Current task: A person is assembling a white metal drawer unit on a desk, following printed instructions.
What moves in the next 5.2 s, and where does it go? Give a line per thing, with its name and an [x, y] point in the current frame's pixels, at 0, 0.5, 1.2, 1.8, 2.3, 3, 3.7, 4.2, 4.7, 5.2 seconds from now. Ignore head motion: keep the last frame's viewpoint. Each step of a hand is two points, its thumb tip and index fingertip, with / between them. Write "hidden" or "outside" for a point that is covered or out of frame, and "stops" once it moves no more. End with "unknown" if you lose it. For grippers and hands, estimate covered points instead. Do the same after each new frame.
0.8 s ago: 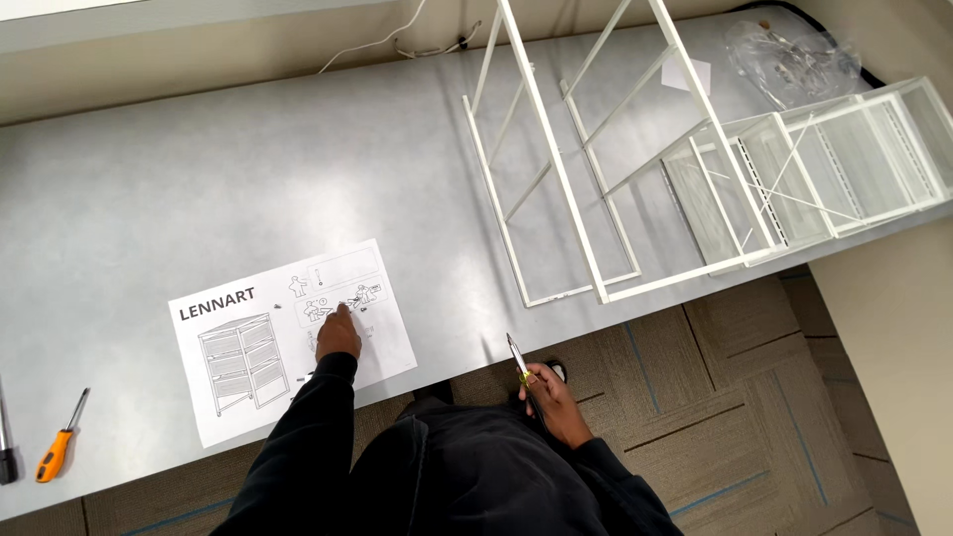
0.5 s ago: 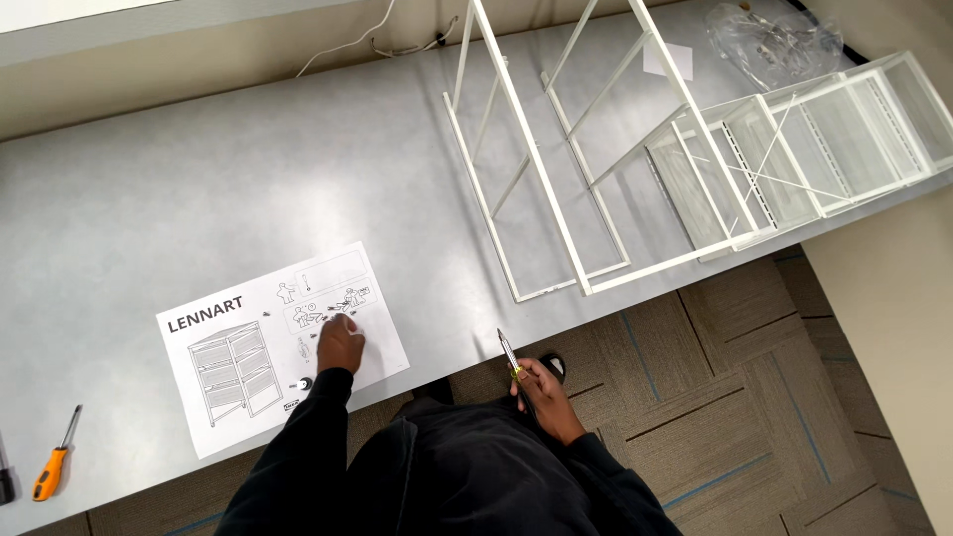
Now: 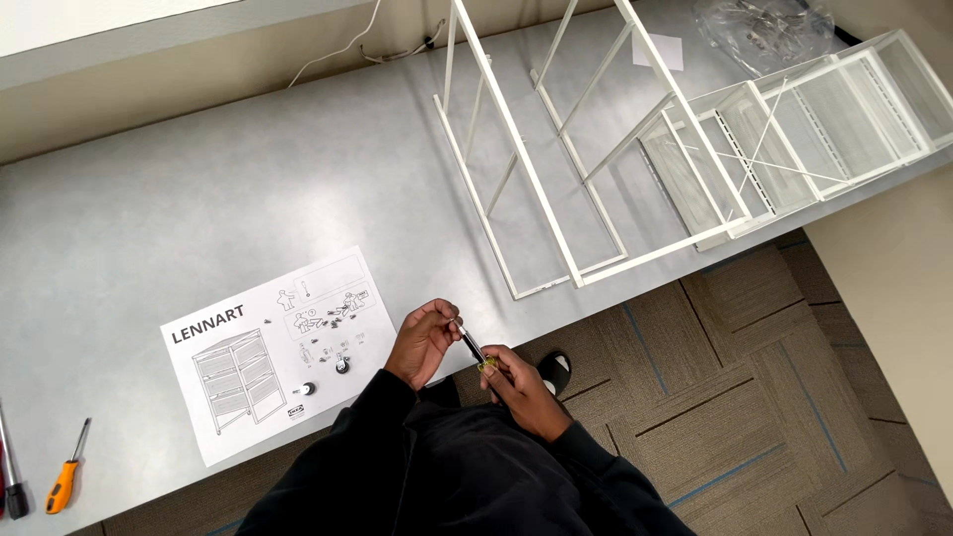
yellow and black screwdriver: [487, 363] [502, 364] [541, 378] [592, 353] [590, 347] [590, 341] [592, 343] [594, 340] stops
small metal screw: [457, 323] [469, 325] [522, 326] [572, 294] [571, 286] [579, 280] [581, 282] [580, 280] stops
left hand: [451, 319]/[450, 316] [463, 318]/[459, 315] [520, 321]/[525, 320] [570, 293]/[573, 287] [568, 287]/[572, 287] [567, 269]/[570, 273] [568, 267]/[569, 273] [568, 265]/[568, 272] [562, 261]/[568, 270] [550, 232]/[565, 260]
right hand: [488, 365]/[477, 355] [500, 366]/[491, 345] [542, 377]/[528, 381] [588, 357]/[591, 363] [578, 356]/[590, 360] [590, 349]/[587, 350] [606, 354]/[580, 345] [618, 355]/[599, 362] [612, 356]/[601, 362] [616, 348]/[583, 353]

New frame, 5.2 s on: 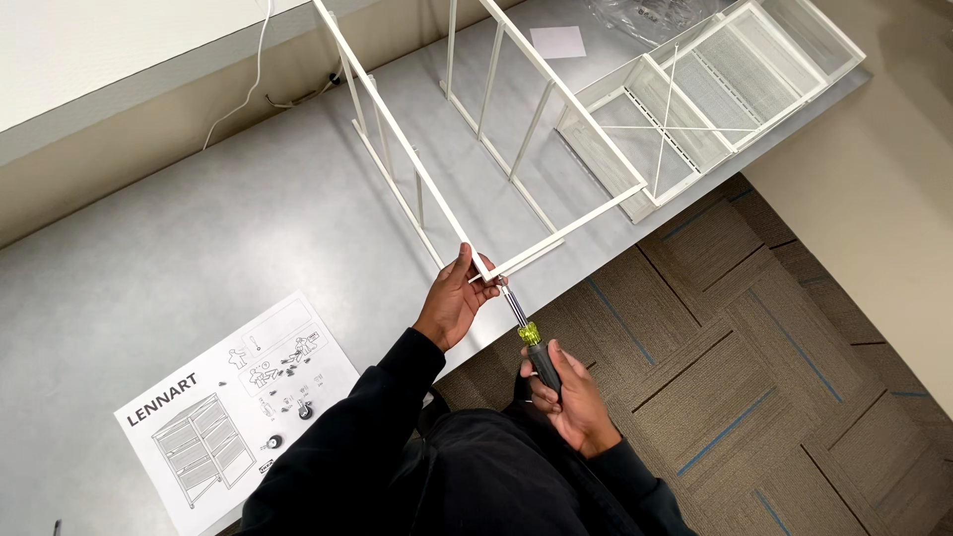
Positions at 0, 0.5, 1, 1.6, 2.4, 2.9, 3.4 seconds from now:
yellow and black screwdriver: [529, 333] [530, 330] [529, 331] [556, 345] [575, 338] [577, 331] [581, 328]
white metal drawer unit frame: [472, 137] [486, 135] [485, 136] [483, 145] [502, 144] [509, 138] [516, 130]
small metal screw: [500, 281] [500, 277] [502, 274] [512, 297] [542, 284] stops
left hand: [464, 244]/[487, 266] [469, 246]/[488, 264] [473, 274]/[521, 232] [506, 274]/[550, 261] [521, 284]/[574, 264] [543, 285]/[548, 270] [484, 175]/[433, 129]
right hand: [552, 341]/[524, 353] [530, 355]/[538, 348] [534, 349]/[533, 356] [558, 362]/[565, 354] [573, 359]/[587, 353] [578, 350]/[587, 348] [581, 346]/[589, 343]

